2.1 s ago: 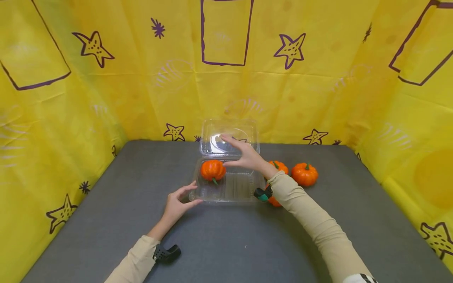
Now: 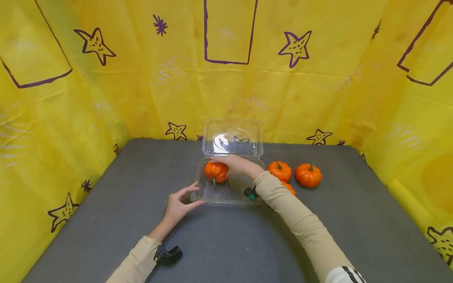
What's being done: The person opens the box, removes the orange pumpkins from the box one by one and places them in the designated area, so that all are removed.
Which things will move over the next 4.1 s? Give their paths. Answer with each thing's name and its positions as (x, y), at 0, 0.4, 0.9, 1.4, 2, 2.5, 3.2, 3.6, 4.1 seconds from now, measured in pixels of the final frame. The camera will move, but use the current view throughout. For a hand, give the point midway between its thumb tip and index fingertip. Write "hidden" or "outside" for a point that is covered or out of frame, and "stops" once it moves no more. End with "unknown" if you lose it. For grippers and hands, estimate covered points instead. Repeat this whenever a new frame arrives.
small orange pumpkin: (217, 171) (218, 166) (225, 160) (247, 162) (277, 168) (303, 181) (318, 194) (316, 196) (315, 197)
right hand: (213, 171) (217, 166) (225, 156) (250, 160) (281, 169) (309, 182) (324, 194) (322, 198) (321, 198)

